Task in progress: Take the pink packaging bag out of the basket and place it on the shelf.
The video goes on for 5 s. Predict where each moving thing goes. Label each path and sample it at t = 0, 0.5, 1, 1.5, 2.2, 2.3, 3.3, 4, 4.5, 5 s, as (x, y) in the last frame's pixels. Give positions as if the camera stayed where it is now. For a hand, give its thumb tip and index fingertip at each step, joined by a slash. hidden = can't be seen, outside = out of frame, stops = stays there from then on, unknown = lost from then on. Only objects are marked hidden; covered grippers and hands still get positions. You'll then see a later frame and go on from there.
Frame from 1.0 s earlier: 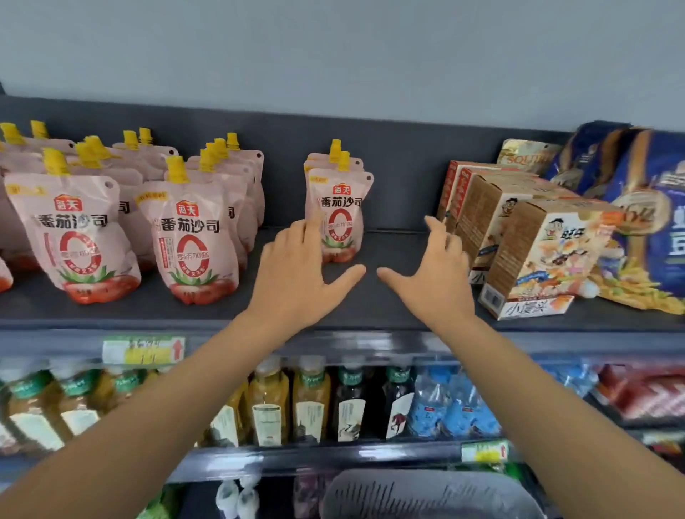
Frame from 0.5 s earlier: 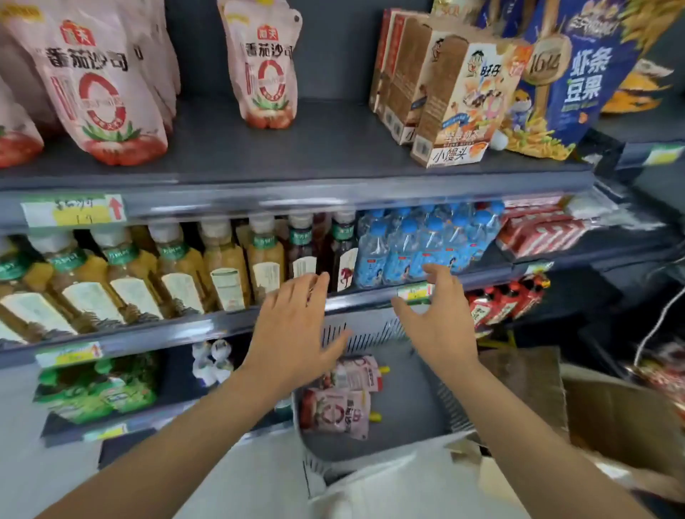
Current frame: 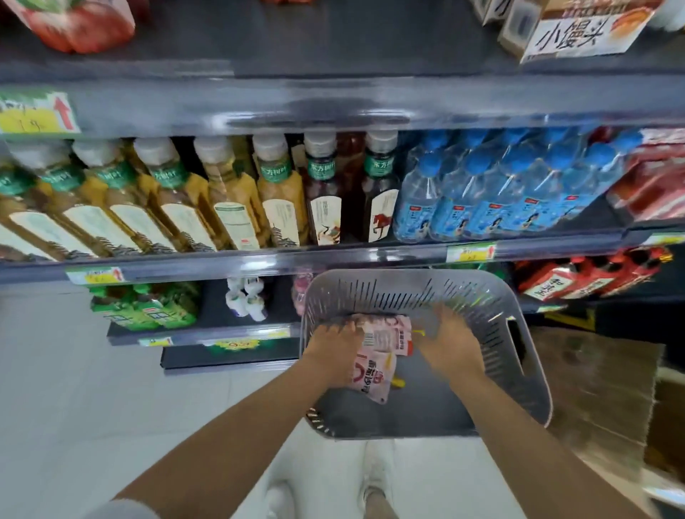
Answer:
pink ketchup pouch with yellow cap: (359, 370) (368, 386) (362, 391) (364, 390) (366, 389) (367, 389) (350, 319) hidden outside outside
pink ketchup pouch with yellow cap: (378, 333) (378, 333) (376, 335) (437, 327) (432, 331) (425, 338) (459, 318) outside outside outside
left hand: (349, 369)/(359, 322) (353, 392)/(377, 356) (361, 409)/(375, 360) (354, 409)/(380, 357) (353, 416)/(378, 357) (355, 419)/(377, 358) (374, 334)/(341, 250) outside outside outside
right hand: (414, 333)/(434, 312) (425, 338)/(435, 341) (391, 332)/(398, 344) (428, 302)/(430, 313) (406, 353)/(438, 312) (412, 358)/(436, 321) (424, 302)/(482, 282) outside outside outside

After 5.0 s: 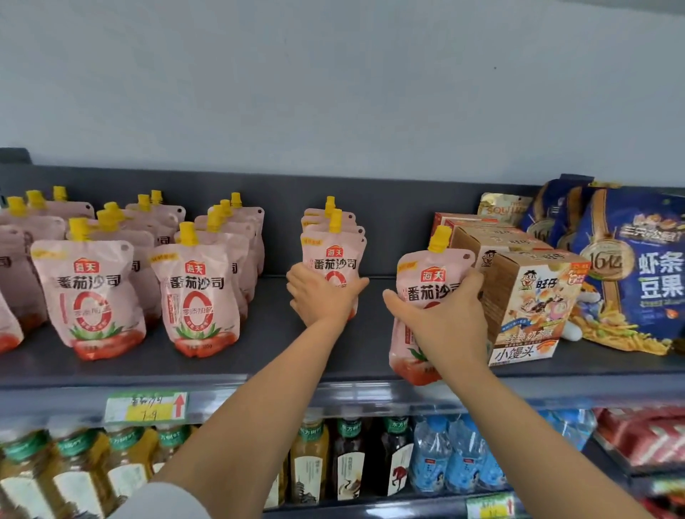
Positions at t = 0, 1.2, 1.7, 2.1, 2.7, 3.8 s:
pink ketchup pouch with yellow cap: (332, 270) (297, 243) stops
pink ketchup pouch with yellow cap: (428, 312) (341, 298) (333, 299) (332, 298) (318, 299) (315, 299)
left hand: (367, 276)/(306, 266) (314, 312)/(329, 286) (300, 304)/(308, 279) (300, 250)/(330, 265) (296, 256)/(322, 268) (264, 253)/(286, 272)
right hand: (390, 291)/(450, 270) (316, 284)/(367, 260) (349, 281)/(361, 275) (359, 244)/(331, 257) (333, 248)/(316, 257) (348, 272)/(344, 295)

